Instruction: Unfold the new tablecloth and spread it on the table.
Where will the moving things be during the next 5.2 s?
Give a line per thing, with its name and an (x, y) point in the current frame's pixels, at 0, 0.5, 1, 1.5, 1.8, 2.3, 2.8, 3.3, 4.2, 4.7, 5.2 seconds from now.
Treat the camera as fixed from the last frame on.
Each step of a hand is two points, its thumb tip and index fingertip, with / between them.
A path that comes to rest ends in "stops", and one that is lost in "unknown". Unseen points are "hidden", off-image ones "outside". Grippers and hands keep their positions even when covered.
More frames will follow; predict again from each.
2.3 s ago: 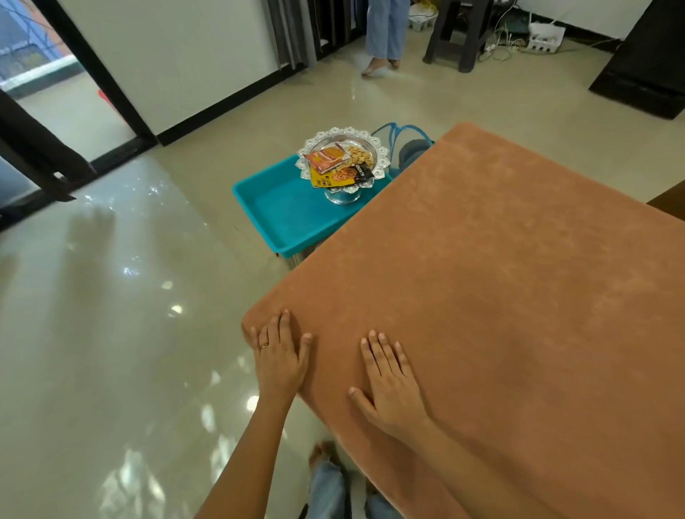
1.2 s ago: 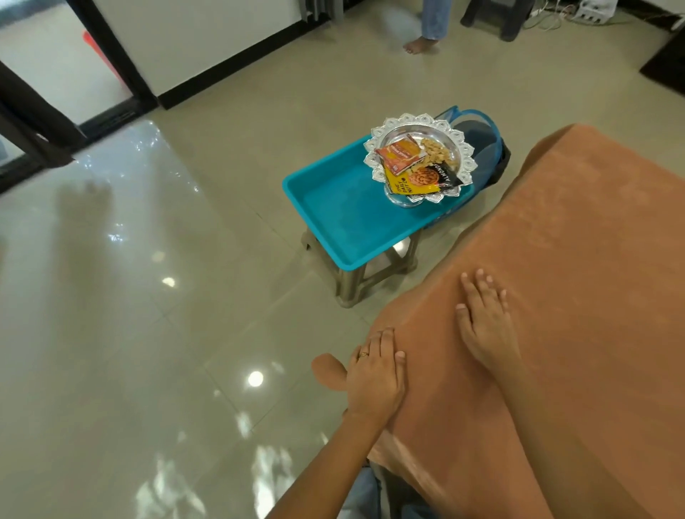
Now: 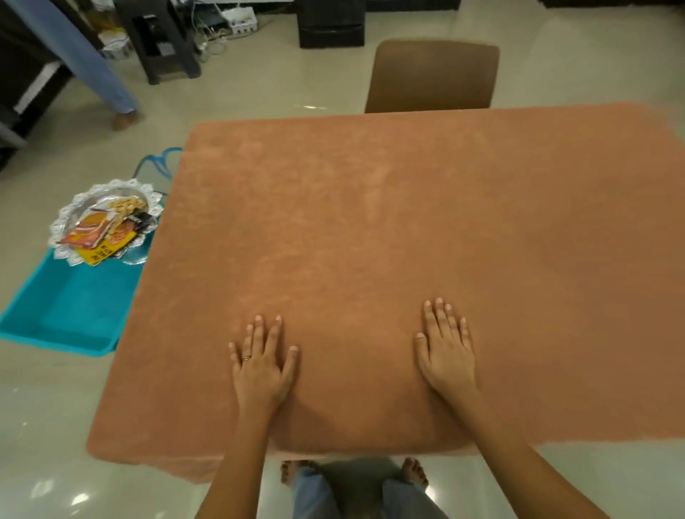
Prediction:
orange-brown tablecloth: (412, 246) (426, 248) (428, 248) (485, 238) (527, 246) (562, 240) (586, 237) (670, 245) (652, 212) (643, 218) (640, 223)
left hand: (293, 348)/(275, 321) (414, 358)/(399, 328) (481, 362)/(465, 331) (522, 361)/(490, 322) (652, 355)/(631, 321) (675, 344)/(646, 318) outside outside outside outside outside
right hand: (429, 335)/(439, 307) (470, 364)/(480, 330) (506, 361)/(515, 330) (665, 359)/outside (653, 363)/(651, 335) outside outside outside outside outside outside

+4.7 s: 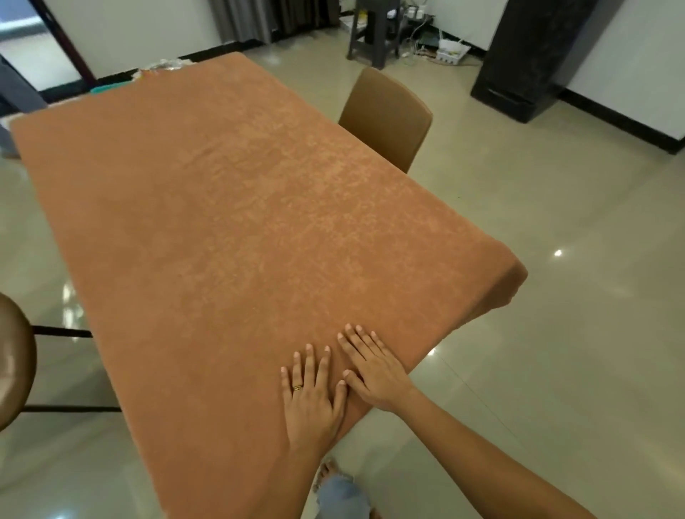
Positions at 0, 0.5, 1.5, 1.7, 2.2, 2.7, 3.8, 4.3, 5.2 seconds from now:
orange-brown tablecloth: (236, 225) (229, 224) (251, 219) (266, 218) (270, 216) (298, 202) (358, 178) (343, 184) (328, 182)
left hand: (340, 383)/(326, 356) (283, 390)/(262, 371) (220, 428)/(178, 439) (259, 389)/(221, 401) (360, 328)/(336, 314) (425, 269)/(400, 263) (481, 246)/(452, 231) (481, 245)/(453, 231) (459, 245)/(437, 236)
right hand: (345, 369)/(343, 332) (312, 361)/(307, 327) (390, 309)/(386, 279) (391, 305)/(387, 277) (424, 285)/(414, 263) (473, 238)/(471, 222) (533, 227)/(512, 229) (541, 228)/(543, 230) (471, 248)/(453, 232)

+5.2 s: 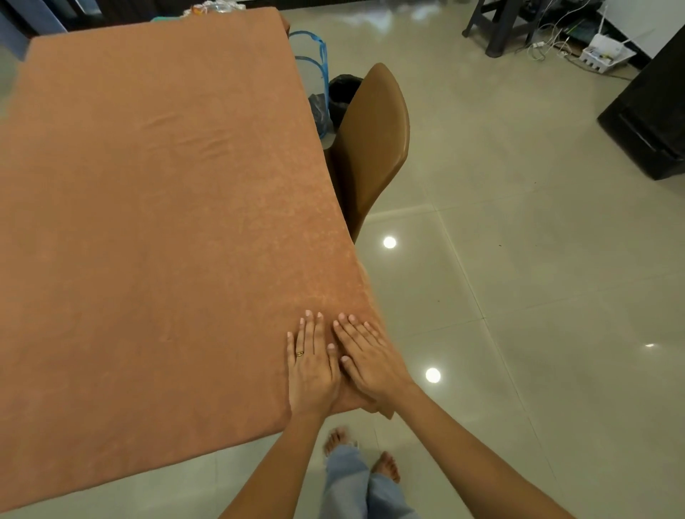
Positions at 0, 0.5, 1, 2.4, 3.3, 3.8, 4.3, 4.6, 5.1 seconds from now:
orange-brown tablecloth: (161, 214) (165, 199) (202, 184) (189, 158) (196, 113) (198, 76) (202, 56) (192, 61) (192, 43)
left hand: (326, 344)/(316, 318) (334, 347)/(313, 315) (334, 297)/(323, 298) (307, 192)/(294, 212) (294, 124)/(281, 139) (290, 97)/(271, 101) (274, 74)/(272, 87) (260, 45)/(241, 50) (272, 39)/(259, 54)
right hand: (343, 353)/(339, 321) (330, 326)/(315, 299) (343, 288)/(317, 271) (297, 139)/(275, 137) (281, 83)/(263, 79) (271, 49)/(255, 49) (255, 20)/(240, 18) (252, 23)/(236, 13) (267, 14)/(254, 10)

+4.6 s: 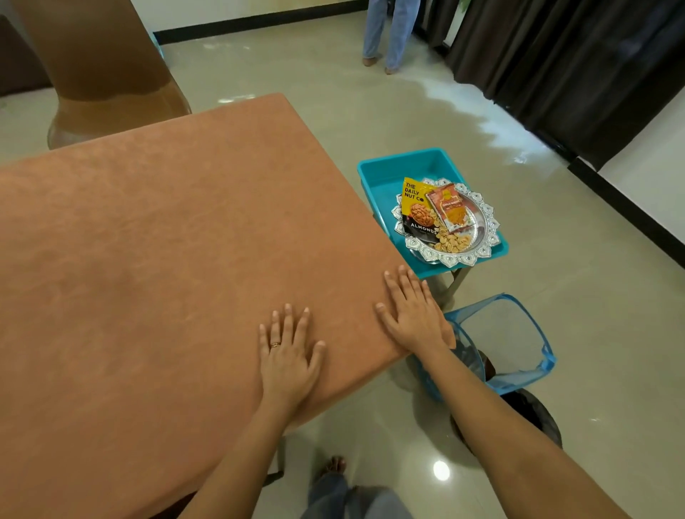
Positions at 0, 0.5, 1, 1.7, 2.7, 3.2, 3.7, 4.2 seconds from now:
orange-brown tablecloth: (171, 284) (183, 276) (213, 277) (188, 283) (210, 222) (201, 224) (171, 230) (147, 239)
left hand: (318, 342)/(303, 313) (336, 361)/(317, 340) (351, 314)/(318, 297) (346, 270)/(323, 256) (287, 202)/(257, 204) (239, 204)/(199, 218) (163, 257)/(127, 296) (241, 200)/(204, 207)
right hand: (380, 303)/(390, 271) (403, 325)/(413, 295) (376, 290)/(375, 260) (334, 240)/(325, 218) (306, 156)/(305, 136) (269, 124)/(269, 109) (238, 115)/(224, 105) (223, 159)/(206, 150)

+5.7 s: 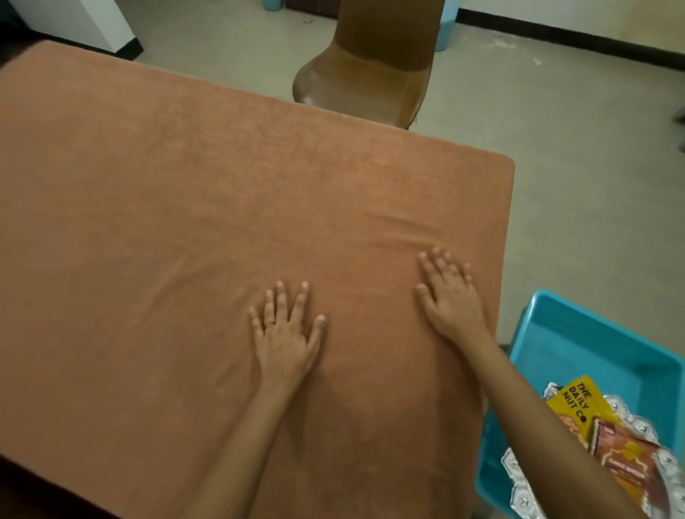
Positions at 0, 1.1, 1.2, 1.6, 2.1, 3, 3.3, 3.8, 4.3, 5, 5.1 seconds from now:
orange-brown tablecloth: (214, 273) (167, 289) (164, 287) (187, 298) (171, 346) (98, 305) (124, 292) (126, 291) (151, 264) (89, 258) (77, 255)
left hand: (309, 319)/(290, 289) (242, 423)/(233, 377) (238, 421)/(224, 376) (293, 441)/(283, 388) outside/(273, 481) (161, 513)/(179, 449) (65, 440)/(78, 389) outside outside outside outside
right hand: (427, 285)/(434, 256) (410, 446)/(446, 410) (425, 446)/(461, 410) (443, 411)/(475, 386) outside outside/(283, 506) (175, 484)/(213, 432) (193, 477)/(228, 438) (157, 330)/(204, 296) (19, 314)/(84, 286) (10, 313)/(75, 284)

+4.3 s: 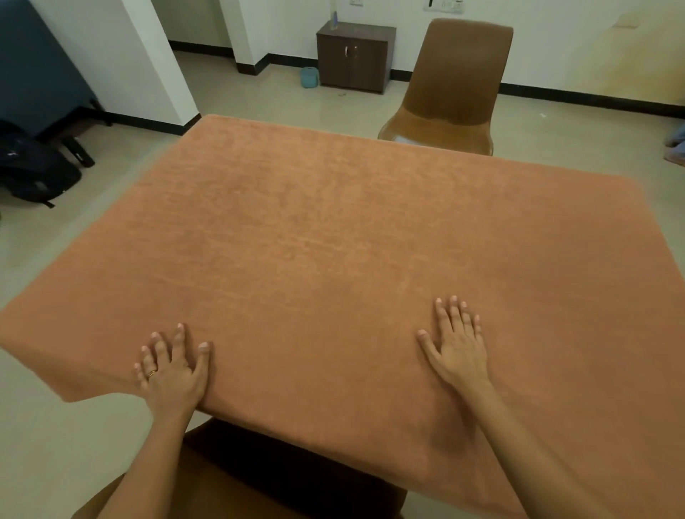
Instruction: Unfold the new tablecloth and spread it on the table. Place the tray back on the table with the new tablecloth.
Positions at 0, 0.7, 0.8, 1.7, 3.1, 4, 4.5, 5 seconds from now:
orange-brown tablecloth: (385, 278) (371, 282) (369, 280) (362, 283) (355, 272) (423, 279) (508, 276) (508, 276)
left hand: (206, 344)/(180, 330) (96, 297)/(66, 292) (88, 294)/(60, 292) (153, 303)/(142, 285) (414, 398)/(405, 358) (647, 389)/(619, 351) outside outside
right hand: (423, 330)/(443, 301) (299, 325)/(338, 300) (295, 324)/(334, 298) (267, 359)/(289, 328) (499, 431)/(513, 398) outside outside outside

